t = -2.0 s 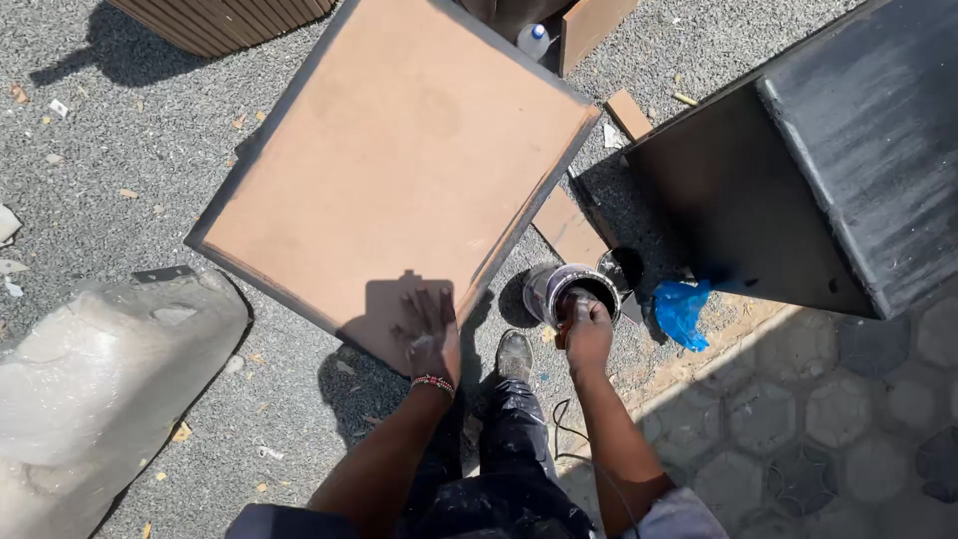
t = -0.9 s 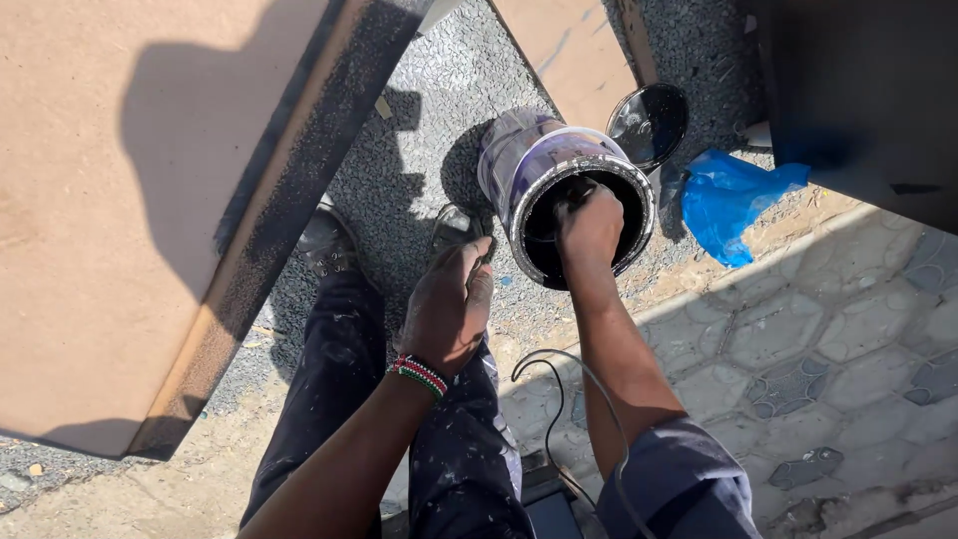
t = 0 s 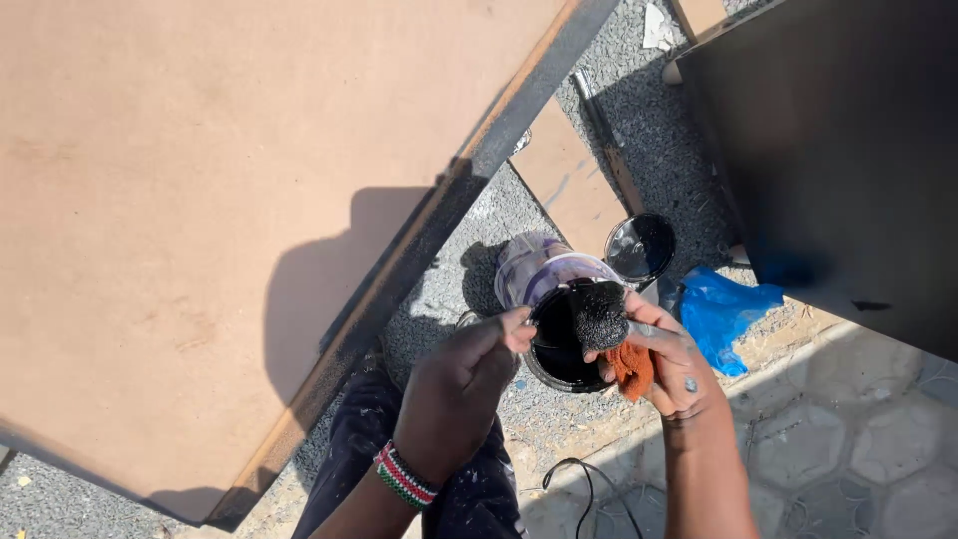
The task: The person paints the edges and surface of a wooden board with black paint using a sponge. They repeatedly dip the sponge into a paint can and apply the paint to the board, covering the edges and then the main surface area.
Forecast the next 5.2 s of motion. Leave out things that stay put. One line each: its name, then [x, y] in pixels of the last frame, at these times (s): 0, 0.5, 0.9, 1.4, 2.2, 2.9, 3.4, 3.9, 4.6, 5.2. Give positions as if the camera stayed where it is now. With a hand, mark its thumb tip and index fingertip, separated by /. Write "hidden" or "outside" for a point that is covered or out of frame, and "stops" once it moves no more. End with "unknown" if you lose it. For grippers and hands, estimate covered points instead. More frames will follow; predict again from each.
paint-soaked sponge with orange cloth: [606, 326] outside [556, 14] outside [436, 189] [395, 222] outside [564, 30] [484, 121] [417, 218]
left hand: [513, 346]/[528, 309] outside outside [426, 5]/outside outside outside outside outside [421, 2]/outside [418, 9]/outside
right hand: [625, 328]/[596, 295] outside [567, 25]/[592, 26] outside [447, 178]/[461, 206] [393, 264]/[389, 241] outside [580, 11]/[604, 6] [510, 115]/[533, 124] [415, 210]/[434, 232]

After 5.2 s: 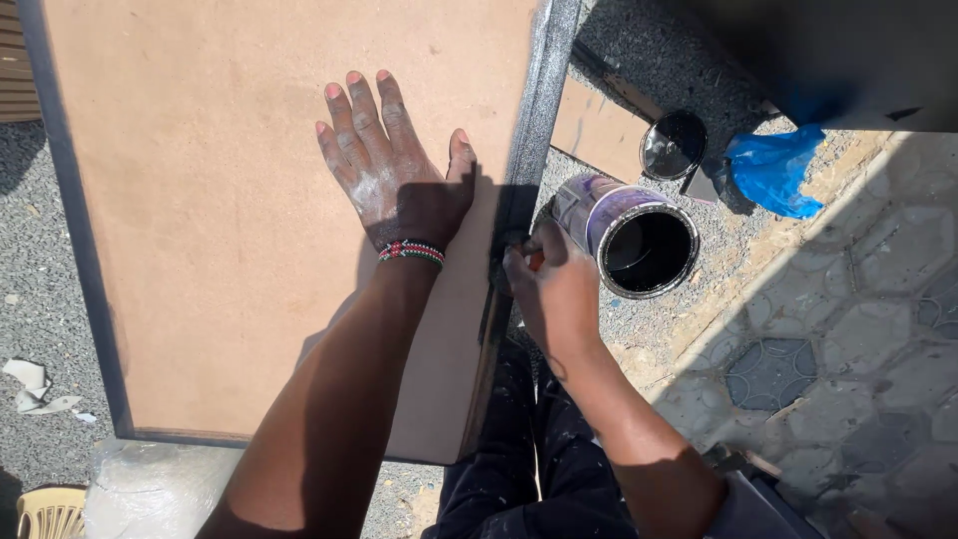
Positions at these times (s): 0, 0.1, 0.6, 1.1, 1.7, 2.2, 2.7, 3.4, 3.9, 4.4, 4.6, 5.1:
paint-soaked sponge with orange cloth: [518, 258] [517, 244] [602, 27] [610, 276] [630, 238] [629, 254] [637, 274] [629, 264] [614, 291] [613, 279] [560, 261] [540, 140]
large wooden board with black edges: [292, 202] [292, 202] [292, 202] [292, 202] [292, 202] [292, 202] [292, 202] [292, 202] [309, 262] [318, 247] [319, 226] [319, 226]
left hand: [459, 132]/[380, 74] [463, 134]/[417, 76] [480, 135]/[430, 78] [472, 140]/[443, 92] [597, 310]/[596, 286] [589, 305]/[582, 284] [601, 308]/[588, 283] [539, 345]/[536, 322] [511, 320]/[514, 290] [546, 303]/[541, 280] [456, 235]/[413, 214] [431, 195]/[384, 179]
right hand: [515, 254]/[531, 261] [517, 242]/[530, 251] [627, 28]/[625, 38] [607, 261]/[603, 270] [637, 240]/[636, 232] [639, 238]/[640, 235] [638, 267]/[642, 263] [632, 269]/[632, 270] [612, 292]/[604, 283] [625, 264]/[615, 250] [560, 255]/[573, 254] [558, 124]/[569, 128]

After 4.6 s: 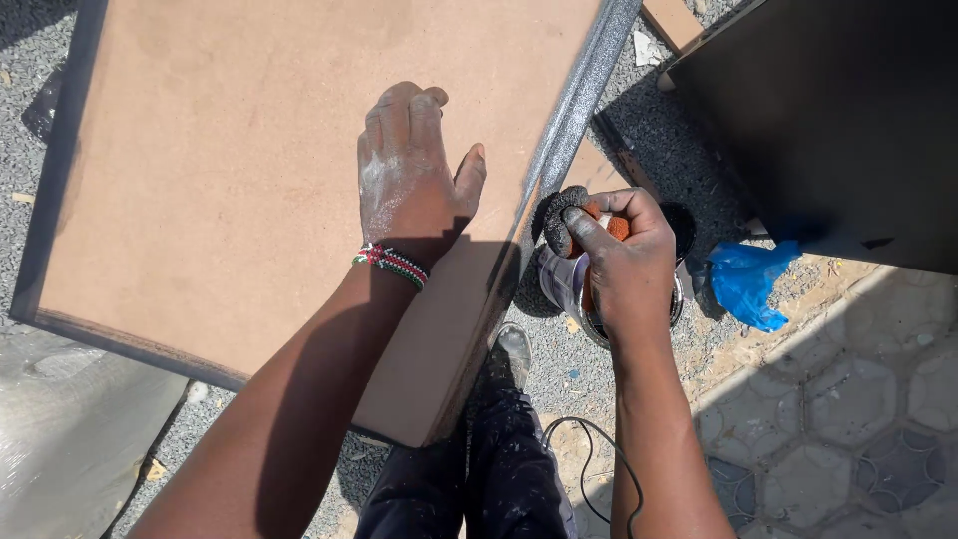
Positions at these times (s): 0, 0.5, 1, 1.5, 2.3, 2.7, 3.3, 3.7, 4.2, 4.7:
paint-soaked sponge with orange cloth: [573, 222] [590, 89] [622, 3] [591, 84] [504, 228] [523, 338] [537, 267] [490, 287] [503, 315] [600, 88]
left hand: [476, 155]/[444, 108] [468, 98]/[426, 66] [493, 134]/[458, 53] [503, 127]/[481, 36] [481, 110]/[474, 54] [485, 127]/[469, 70] [495, 167]/[458, 95] [490, 166]/[452, 95] [487, 166]/[456, 104] [526, 133]/[489, 74]
right hand: [573, 217]/[590, 216] [612, 79]/[624, 80] outside [603, 74]/[614, 85] [514, 226]/[513, 214] [513, 340]/[526, 347] [553, 261]/[552, 255] [524, 281]/[511, 275] [514, 322]/[510, 327] [610, 80]/[621, 82]

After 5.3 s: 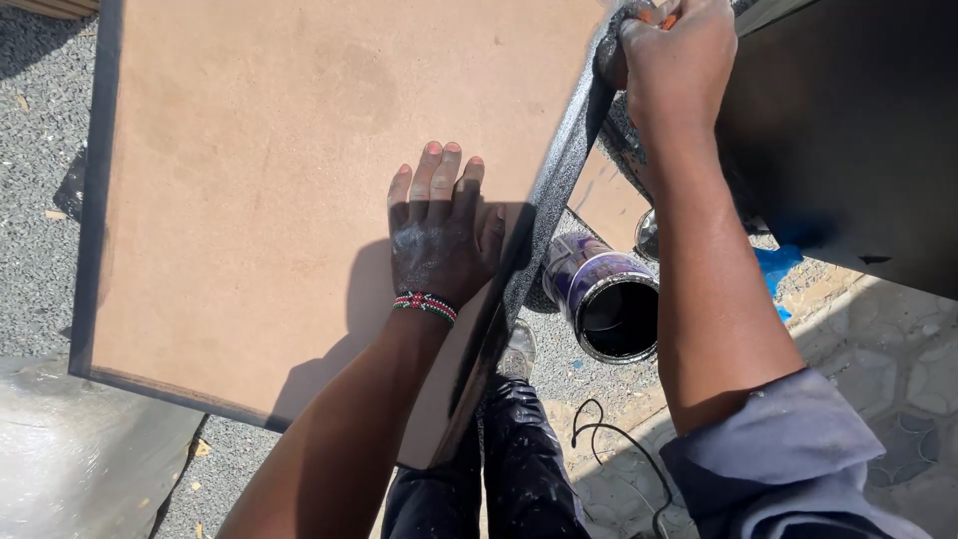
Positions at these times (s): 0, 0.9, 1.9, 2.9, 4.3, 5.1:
paint-soaked sponge with orange cloth: [618, 51] [605, 360] [608, 318] [503, 374] [464, 407] [502, 312]
left hand: [499, 205]/[479, 161] [562, 415]/[570, 403] [573, 354]/[561, 332] [456, 306]/[376, 219] [468, 307]/[366, 186] [457, 301]/[362, 187]
right hand: [641, 35]/[656, 46] [607, 361]/[614, 359] [611, 319]/[616, 309] [516, 365]/[505, 367] [474, 392]/[484, 417] [504, 308]/[514, 315]

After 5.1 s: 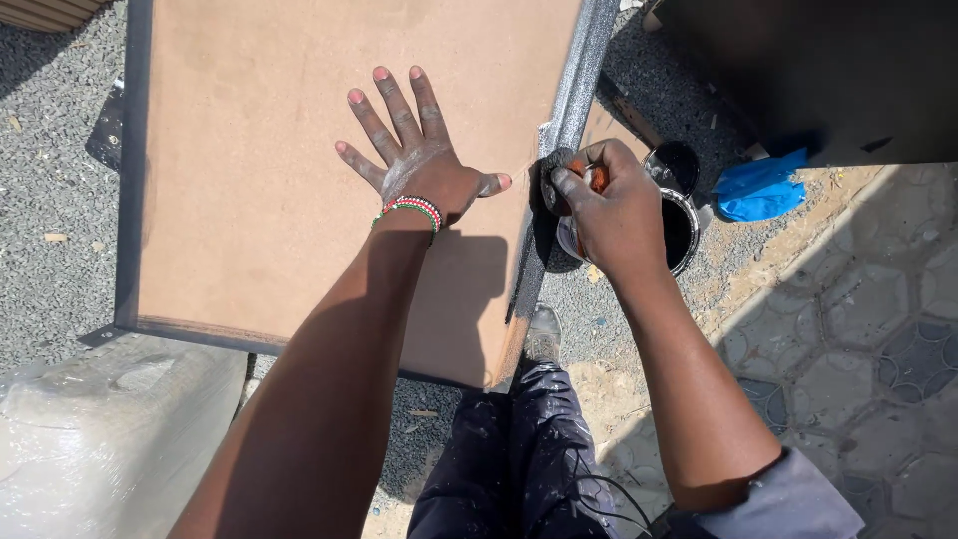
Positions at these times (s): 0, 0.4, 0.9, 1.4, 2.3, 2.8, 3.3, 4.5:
paint-soaked sponge with orange cloth: [563, 180] [506, 321] [543, 293] [540, 299] [568, 320] [552, 340] [531, 258] [569, 356]
large wooden board with black edges: [344, 157] [344, 157] [344, 157] [344, 157] [344, 157] [344, 157] [344, 157] [337, 230]
left hand: [513, 185]/[410, 71] [516, 179]/[413, 74] [523, 201]/[416, 77] [524, 201]/[416, 77] [520, 201]/[418, 78] [517, 206]/[417, 83] [521, 200]/[419, 97] [501, 280]/[472, 243]
right hand: [564, 176]/[576, 179] [507, 318]/[514, 312] [539, 290]/[556, 295] [539, 281]/[558, 296] [556, 304]/[576, 319] [552, 329]/[531, 316] [533, 261]/[545, 264] [577, 347]/[562, 333]

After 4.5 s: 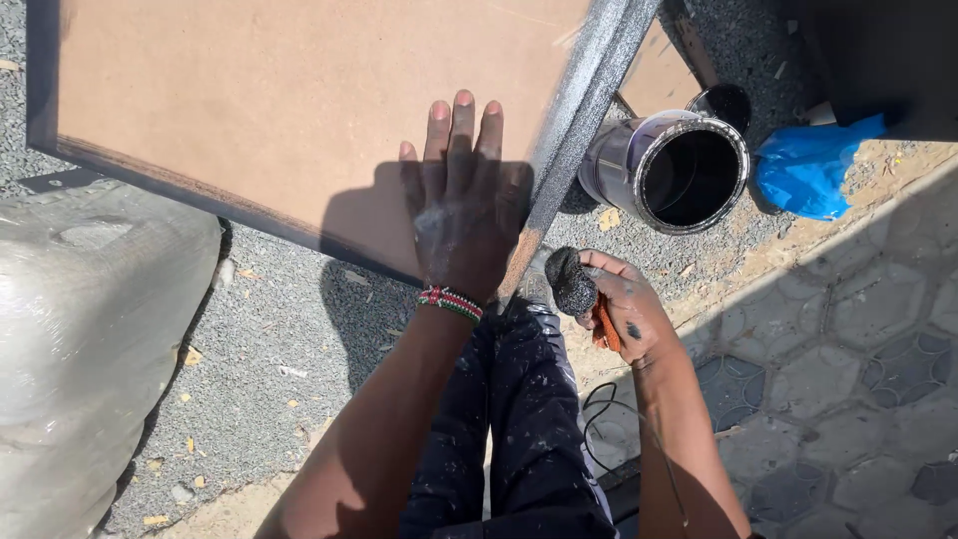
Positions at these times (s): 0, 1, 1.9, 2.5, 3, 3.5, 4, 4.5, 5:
paint-soaked sponge with orange cloth: [576, 287] [686, 199] [677, 196] [674, 199] [713, 223] [650, 161] [629, 149] [654, 133] [626, 188]
large wooden board with black edges: [329, 82] [449, 112] [380, 5] stops
left hand: [525, 165]/[497, 107] [587, 279]/[585, 295] [629, 233]/[623, 208] [623, 224]/[621, 206] [653, 316]/[644, 336] outside outside outside outside
right hand: [588, 278]/[573, 261] [686, 206]/[695, 194] [684, 180]/[677, 186] [667, 189]/[665, 202] [713, 229]/[705, 198] [660, 147]/[669, 129] [637, 146]/[651, 154] [669, 141]/[683, 148] [622, 200]/[635, 200]

